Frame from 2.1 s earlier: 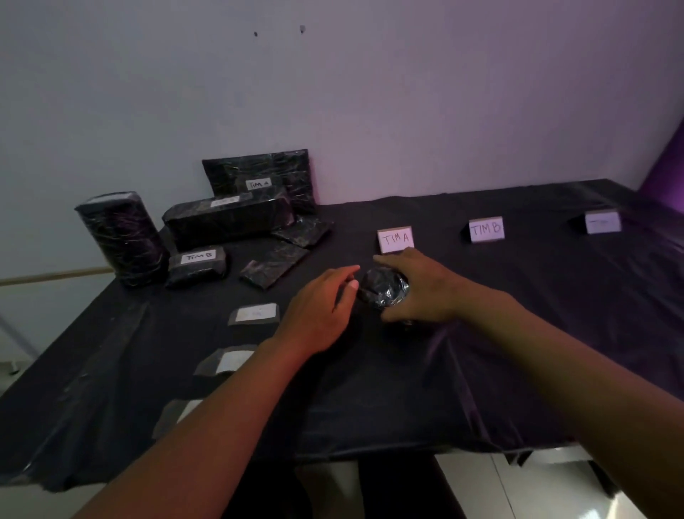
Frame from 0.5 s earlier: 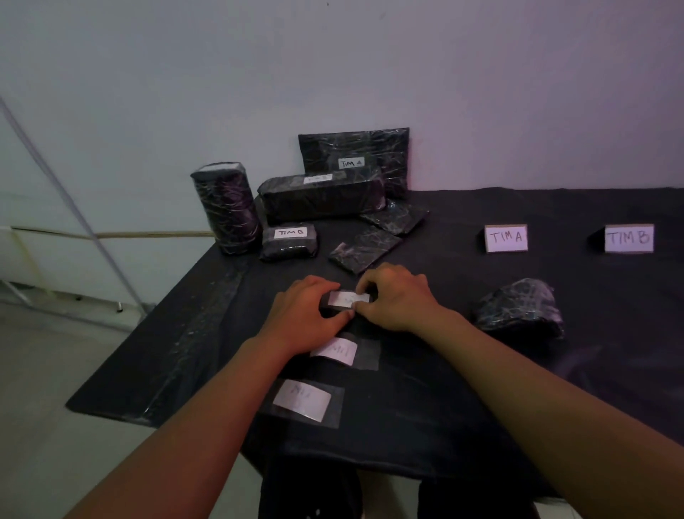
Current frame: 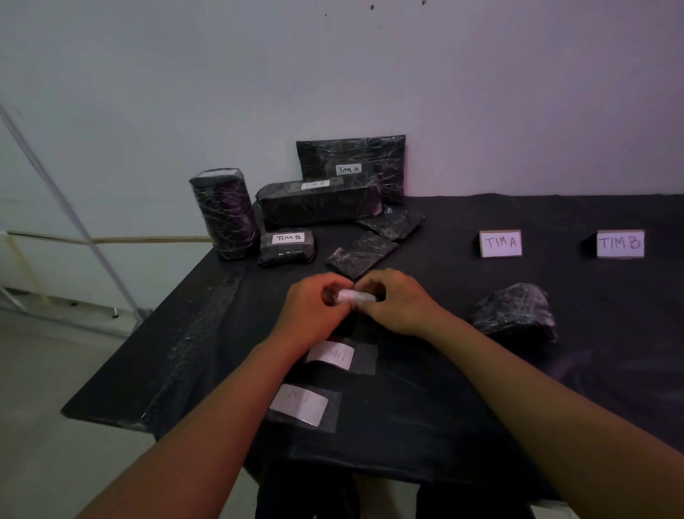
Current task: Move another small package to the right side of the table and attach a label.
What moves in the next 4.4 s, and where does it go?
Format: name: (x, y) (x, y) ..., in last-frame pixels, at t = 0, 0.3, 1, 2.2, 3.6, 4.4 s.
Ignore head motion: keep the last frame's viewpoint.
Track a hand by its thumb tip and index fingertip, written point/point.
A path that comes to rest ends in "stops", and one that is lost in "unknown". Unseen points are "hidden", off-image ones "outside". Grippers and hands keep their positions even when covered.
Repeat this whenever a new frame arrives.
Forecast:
small rounded black wrapped package: (513, 315) (513, 315) (513, 315) (513, 315) (509, 264) (497, 250)
white TIM C label with clear tape: (356, 297) (352, 267) (430, 243) (528, 302) (531, 264) (512, 248)
left hand: (352, 304)/(354, 286) (357, 276)/(356, 257) (411, 248)/(416, 247) (503, 296)/(502, 278) (509, 247)/(500, 253) (481, 234)/(482, 246)
right hand: (347, 301)/(352, 293) (357, 306)/(360, 267) (412, 264)/(422, 255) (542, 292)/(551, 286) (553, 244)/(532, 253) (576, 230)/(525, 240)

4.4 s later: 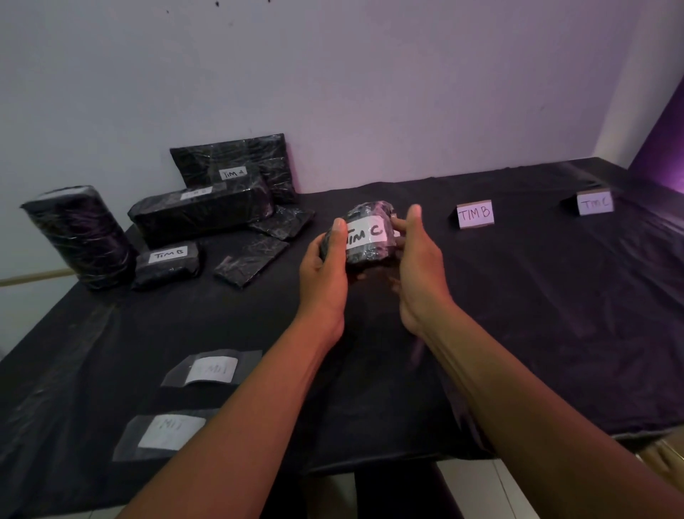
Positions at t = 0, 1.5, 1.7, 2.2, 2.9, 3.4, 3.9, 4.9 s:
small rounded black wrapped package: (362, 235) (365, 236) (361, 243) (360, 249) (362, 257) (367, 251) (360, 253) (246, 270)
white TIM C label with clear tape: (364, 232) (366, 233) (369, 241) (367, 245) (370, 251) (376, 248) (367, 249) (252, 264)
left hand: (338, 222)/(348, 234) (337, 224)/(350, 236) (342, 228)/(344, 239) (365, 241)/(344, 234) (336, 242)/(348, 244) (347, 232)/(352, 242) (329, 235)/(347, 250) (209, 252)/(232, 259)
right hand: (412, 208)/(378, 223) (392, 233)/(367, 234) (392, 220)/(360, 237) (386, 222)/(362, 230) (391, 236)/(366, 242) (398, 234)/(373, 234) (389, 234)/(367, 235) (250, 299)/(258, 236)

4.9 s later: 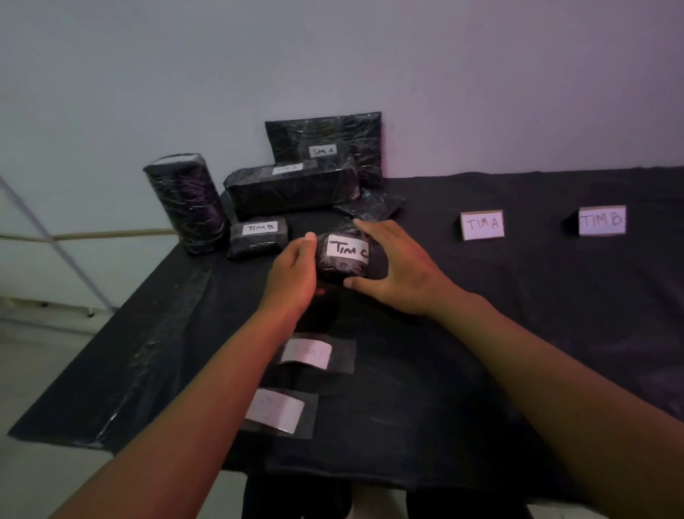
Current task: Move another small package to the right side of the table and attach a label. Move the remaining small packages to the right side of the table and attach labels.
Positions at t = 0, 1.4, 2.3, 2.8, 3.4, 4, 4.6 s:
small rounded black wrapped package: (342, 255) (310, 213) stops
narrow flat black wrapped package: hidden (328, 238) (379, 272) (486, 318) (494, 322) stops
white TIM C label with clear tape: (348, 249) (315, 204) stops
white TIM C label with clear tape: (307, 352) (307, 352) (307, 352) (307, 352) (307, 352) (303, 349) (336, 318)
left hand: (310, 232)/(328, 241) (304, 227)/(291, 206) (381, 313)/(353, 227) (476, 358)/(434, 267) (376, 321)/(365, 299) (311, 359)/(303, 326) (319, 322)/(311, 281)
right hand: (346, 285)/(357, 220) (337, 252)/(326, 221) (387, 304)/(387, 240) (490, 349)/(487, 277) (395, 318)/(387, 279) (315, 359)/(323, 327) (333, 303)/(326, 283)

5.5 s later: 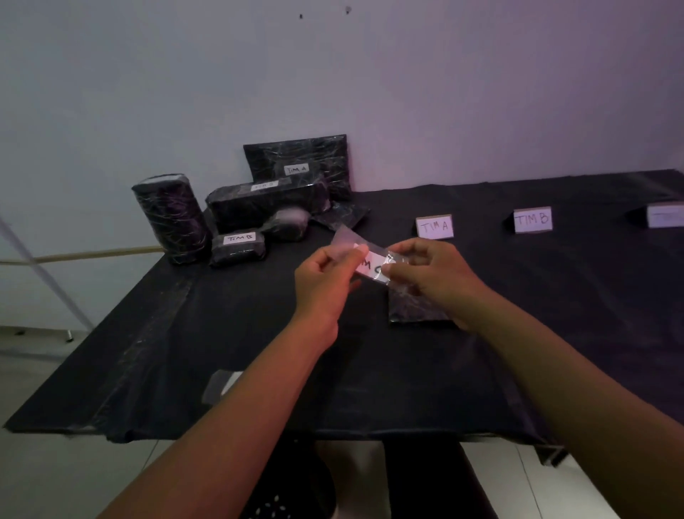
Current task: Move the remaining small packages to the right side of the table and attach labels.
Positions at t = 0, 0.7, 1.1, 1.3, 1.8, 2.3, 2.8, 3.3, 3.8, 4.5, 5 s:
narrow flat black wrapped package: (422, 306) (422, 306) (422, 306) (422, 306) (435, 264) (420, 247) (417, 246) (404, 250) (399, 245) stops
white TIM C label with clear tape: (369, 262) (446, 298) (443, 299) (442, 300) (441, 263) (424, 245) (421, 246) (408, 250) (405, 244) stops
left hand: (363, 252)/(359, 255) (420, 289)/(418, 285) (423, 290)/(386, 266) (425, 289)/(383, 262) (422, 250)/(394, 236) (393, 232)/(392, 248) (389, 229)/(387, 251) (404, 236)/(394, 240) (386, 228)/(382, 243) (383, 230)/(381, 245) (381, 231)/(380, 241)
right hand: (383, 270)/(386, 257) (445, 291)/(464, 261) (454, 290)/(480, 262) (452, 293)/(474, 261) (440, 250)/(475, 232) (430, 232)/(433, 238) (423, 223)/(427, 244) (421, 231)/(415, 251) (434, 223)/(417, 251) (417, 236)/(409, 251) (430, 239)/(412, 254)

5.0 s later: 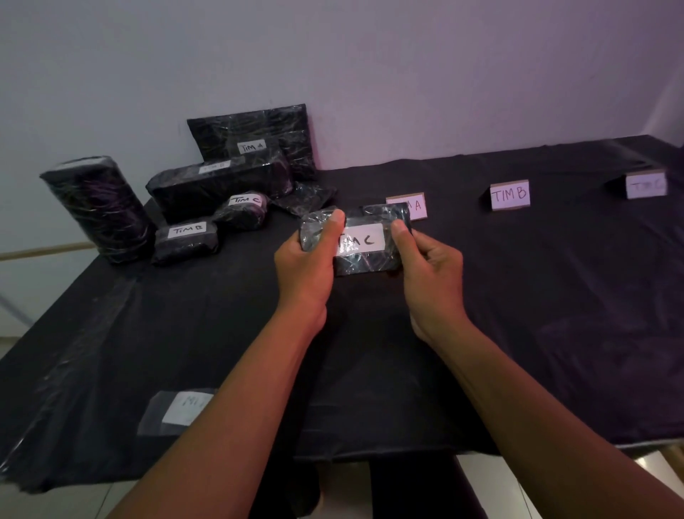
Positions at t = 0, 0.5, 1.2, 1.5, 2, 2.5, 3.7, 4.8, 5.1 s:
narrow flat black wrapped package: (356, 240) (362, 245) (365, 252) (363, 252) (364, 246) (348, 245) (335, 242) (266, 258) (249, 271)
white TIM C label with clear tape: (359, 240) (363, 247) (364, 251) (362, 252) (362, 246) (348, 244) (336, 241) (265, 257) (251, 268)
left hand: (342, 218)/(342, 229) (346, 217)/(343, 237) (310, 225)/(347, 236) (332, 222)/(343, 247) (314, 222)/(348, 239) (305, 233)/(327, 250) (287, 215)/(317, 235) (212, 240)/(241, 248) (176, 249)/(222, 258)
right hand: (397, 225)/(378, 242) (382, 214)/(379, 247) (385, 222)/(379, 246) (380, 221)/(376, 246) (383, 218)/(377, 246) (383, 222)/(364, 243) (377, 210)/(348, 242) (279, 247)/(316, 211) (248, 309)/(262, 234)

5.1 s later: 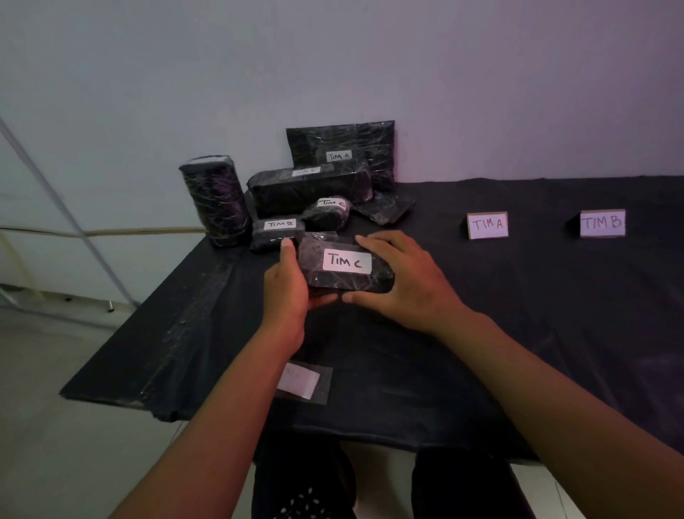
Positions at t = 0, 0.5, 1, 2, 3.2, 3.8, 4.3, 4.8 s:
narrow flat black wrapped package: (345, 264) (346, 244) stops
wider flat black wrapped package: (384, 207) (384, 207) (384, 207) (382, 199) (440, 275) (447, 292) (464, 302) (464, 302)
white TIM C label with clear tape: (347, 262) (346, 242) stops
left hand: (290, 238)/(323, 250) (328, 240)/(320, 226) (335, 238)/(331, 242) (365, 187)/(366, 162) (440, 287)/(416, 232) (420, 310)/(404, 265) (290, 357)/(289, 333) (283, 371)/(277, 358)
right hand: (345, 297)/(360, 233) (344, 265)/(355, 223) (345, 258)/(351, 222) (367, 213)/(379, 187) (449, 309)/(442, 243) (431, 309)/(419, 255) (300, 373)/(302, 338) (291, 379)/(285, 355)

